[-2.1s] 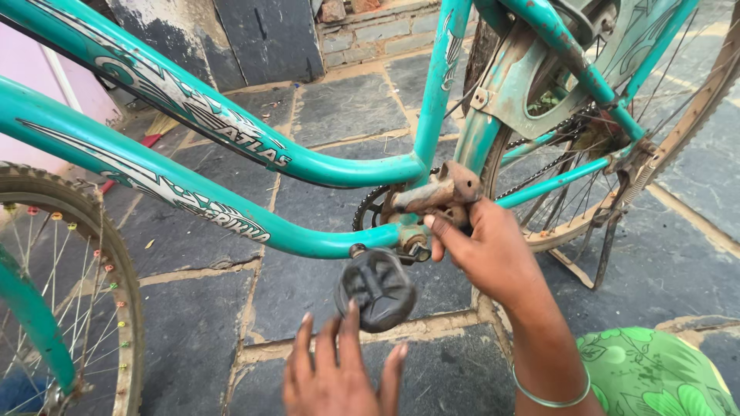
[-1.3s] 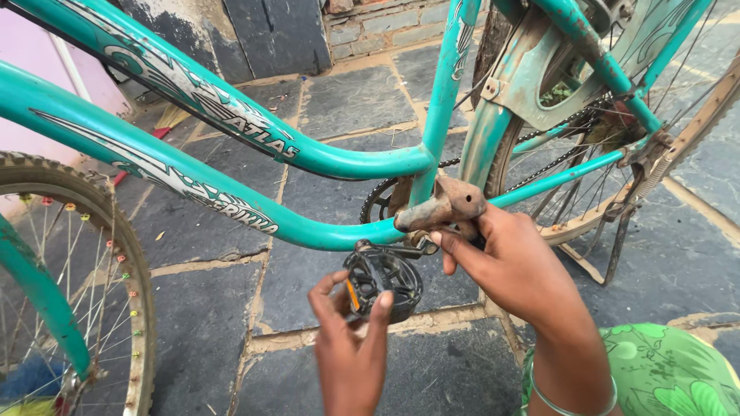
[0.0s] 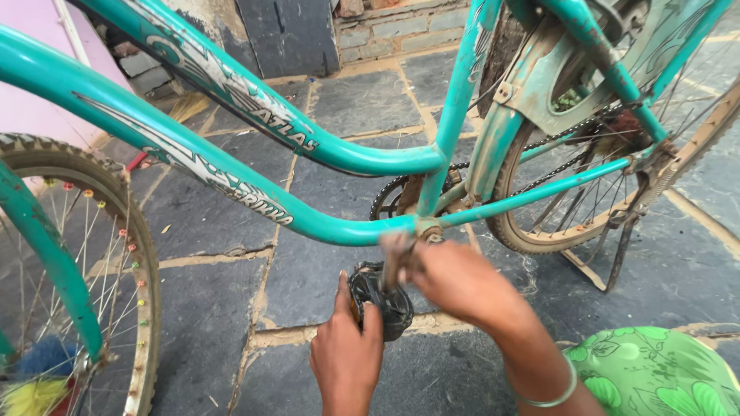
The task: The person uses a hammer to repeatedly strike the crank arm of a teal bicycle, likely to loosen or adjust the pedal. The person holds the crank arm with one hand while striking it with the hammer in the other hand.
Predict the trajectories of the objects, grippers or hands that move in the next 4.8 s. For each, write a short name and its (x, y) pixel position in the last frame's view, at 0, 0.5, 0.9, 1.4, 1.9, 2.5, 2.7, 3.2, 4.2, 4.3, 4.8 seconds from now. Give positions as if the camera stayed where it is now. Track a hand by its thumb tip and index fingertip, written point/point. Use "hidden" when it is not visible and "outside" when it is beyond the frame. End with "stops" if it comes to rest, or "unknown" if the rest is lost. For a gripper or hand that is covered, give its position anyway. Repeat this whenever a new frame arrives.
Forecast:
rusty metal hammer tool: (397, 252) (479, 175) (492, 168) (583, 138) (624, 145) (457, 177) (473, 170) (459, 193) (574, 156) (577, 155) (625, 149)
black pedal with black crank arm: (380, 302) (383, 326) (461, 327) (485, 309) (485, 309) (485, 309) (485, 309) (485, 309) (499, 301) (508, 294) (535, 230)
dusty black pedal with rusty crank arm: hidden hidden (392, 114) (350, 129) (350, 129) (350, 129) (350, 129) (350, 129) (342, 129) (338, 139) hidden
left hand: (371, 306)/(339, 277) (377, 328)/(335, 312) (461, 330)/(434, 333) (440, 319)/(428, 305) (332, 292)/(320, 283) (332, 287)/(326, 274) (332, 285)/(324, 269) (356, 272)/(356, 255) (353, 143)/(355, 132) (348, 157)/(350, 143) (359, 210)/(354, 200)
right hand: (404, 272)/(403, 257) (471, 196)/(472, 194) (481, 192)/(484, 164) (558, 157)/(559, 154) (597, 155)/(600, 152) (450, 198)/(454, 157) (456, 184)/(469, 157) (452, 202)/(468, 186) (545, 163)/(553, 154) (550, 160)/(555, 149) (583, 154)/(591, 140)

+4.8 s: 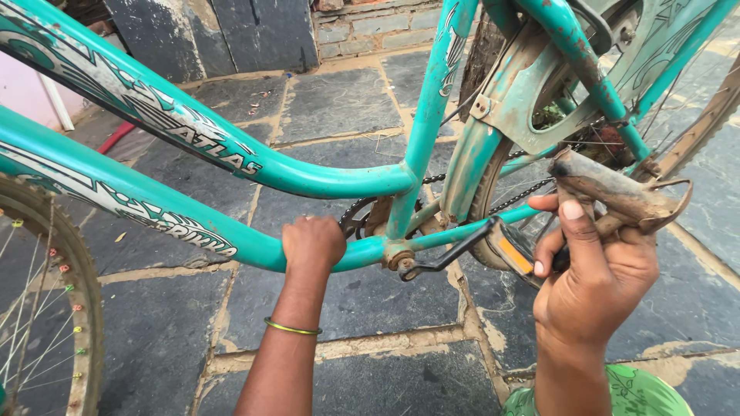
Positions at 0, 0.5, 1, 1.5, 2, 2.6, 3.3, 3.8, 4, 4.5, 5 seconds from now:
rusty metal hammer tool: (619, 194) (597, 179) (558, 190) (363, 280) (569, 182) (539, 188) (524, 211) (439, 214) (446, 215) (439, 242) (427, 242)
black pedal with black crank arm: (517, 252) (516, 247) (469, 242) (346, 353) (382, 345) (533, 286) (533, 286) (533, 286) (533, 286) (533, 286) (520, 271)
dusty black pedal with rusty crank arm: hidden hidden hidden hidden (404, 122) (294, 214) (294, 214) (294, 214) (294, 214) (294, 214) (292, 223)
left hand: (329, 229)/(324, 216) (336, 228)/(335, 229) (331, 200)/(321, 176) (259, 295)/(272, 263) (430, 346)/(375, 309) (382, 306)/(371, 281) (354, 309)/(353, 288) (290, 314)/(286, 293) (284, 314)/(265, 289) (316, 283)/(287, 254) (339, 276)/(296, 240)
right hand: (571, 198)/(579, 180) (562, 199)/(589, 151) (525, 216)/(524, 185) (361, 307)/(356, 265) (537, 202)/(526, 181) (519, 207)/(520, 189) (526, 234)/(518, 253) (432, 232)/(441, 217) (433, 227)/(446, 200) (433, 263)/(438, 252) (416, 265)/(419, 229)

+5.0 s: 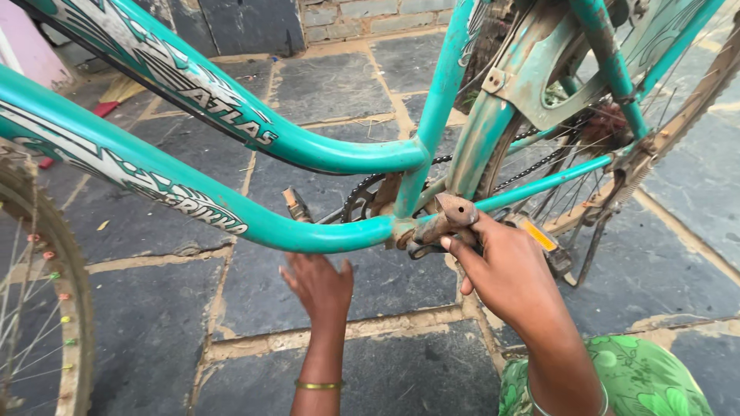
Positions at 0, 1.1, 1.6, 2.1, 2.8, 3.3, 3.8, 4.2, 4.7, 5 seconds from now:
rusty metal hammer tool: (450, 217) (459, 197) (498, 178) (530, 173) (572, 165) (556, 167) (569, 167) (577, 170) (525, 184) (471, 226)
black pedal with black crank arm: (540, 244) (429, 270) (363, 332) (406, 348) (403, 356) (437, 257) (419, 268) (489, 222) (512, 244) (498, 295)
dusty black pedal with rusty crank arm: (297, 208) hidden hidden (406, 104) (405, 105) hidden hidden hidden (322, 213) (299, 140)
left hand: (347, 261)/(303, 225) (284, 301)/(282, 283) (391, 313)/(361, 269) (413, 348)/(371, 308) (397, 341)/(373, 304) (414, 266)/(385, 229) (385, 263)/(378, 238) (485, 210)/(447, 198) (524, 241)/(513, 239) (502, 289)/(492, 275)
right hand: (440, 241)/(440, 206) (448, 220)/(447, 181) (488, 202)/(488, 154) (522, 199)/(510, 173) (561, 184)/(546, 156) (547, 187)/(532, 176) (559, 186)/(542, 172) (564, 192)/(564, 155) (529, 198)/(538, 193) (473, 241)/(484, 248)

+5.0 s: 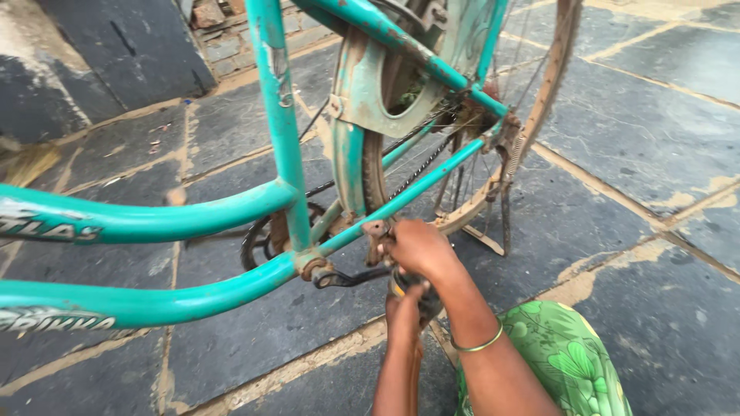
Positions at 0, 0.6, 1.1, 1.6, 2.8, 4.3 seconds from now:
rusty metal hammer tool: (377, 235) (347, 214) (330, 236) (237, 255) (374, 252) (355, 264)
black pedal with black crank arm: (416, 295) (332, 363) (346, 366) (375, 345) (379, 347) (386, 335)
dusty black pedal with rusty crank arm: (179, 199) (261, 142) (262, 141) (232, 148) (224, 160) (223, 162)
left hand: (424, 285)/(415, 273) (355, 352)/(318, 367) (365, 354)/(325, 354) (393, 335)/(367, 336) (375, 327)/(331, 332) (394, 318)/(359, 307)
right hand: (381, 248)/(395, 252) (353, 228)/(359, 234) (334, 248)/(338, 244) (250, 276)/(252, 258) (368, 268)/(374, 275) (360, 274)/(358, 265)

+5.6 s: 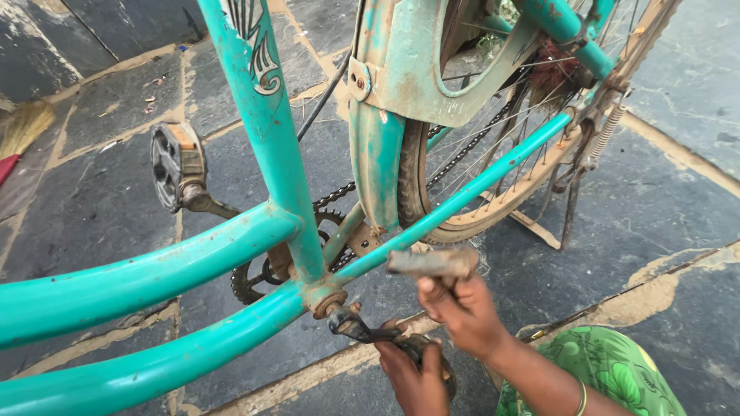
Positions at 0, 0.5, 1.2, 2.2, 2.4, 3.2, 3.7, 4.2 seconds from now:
rusty metal hammer tool: (439, 263) (396, 280) (392, 302) (392, 294) (392, 301) (389, 280) (391, 295) (390, 282)
left hand: (435, 345)/(389, 321) (435, 341)/(391, 325) (433, 343)/(383, 319) (434, 339)/(381, 318) (437, 339)/(387, 318) (431, 342)/(376, 322) (430, 343)/(381, 317) (431, 334)/(376, 308)
right hand: (420, 286)/(410, 279) (393, 305)/(409, 323) (395, 312)/(377, 298) (390, 316)/(386, 307) (381, 317)/(371, 305) (386, 305)/(384, 310) (389, 313)/(392, 313) (386, 307)/(382, 311)

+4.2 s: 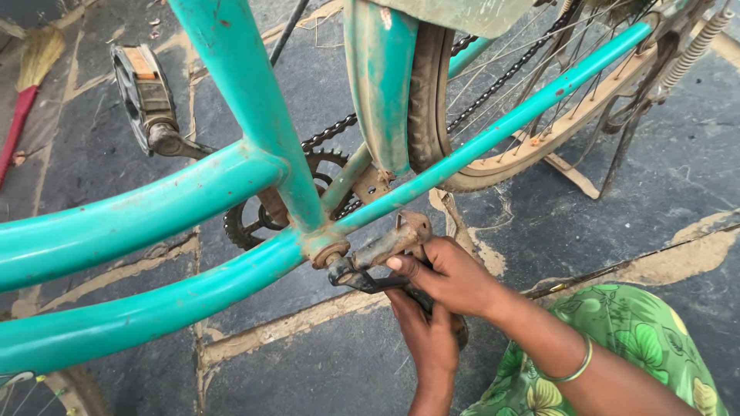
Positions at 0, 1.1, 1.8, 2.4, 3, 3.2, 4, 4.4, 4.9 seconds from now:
rusty metal hammer tool: (399, 239) (397, 242) (441, 209) (398, 253) (395, 251) (402, 253) (390, 246) (403, 253) (394, 253)
black pedal with black crank arm: (445, 318) (432, 321) (433, 314) (444, 321) (438, 331) (436, 335) (452, 329) stops
left hand: (443, 293)/(385, 264) (438, 288)/(374, 261) (445, 294)/(405, 269) (442, 293)/(392, 269) (443, 295)/(389, 270) (442, 298)/(393, 274) (398, 334)/(315, 288) (453, 371)/(448, 288) (338, 312)/(308, 290)
right hand: (393, 266)/(389, 269) (393, 268)/(397, 272) (435, 230)/(416, 233) (389, 272)/(391, 268) (391, 287)/(416, 313) (394, 287)/(398, 314) (380, 275)/(406, 298) (407, 276)/(389, 281) (393, 272)/(398, 294)

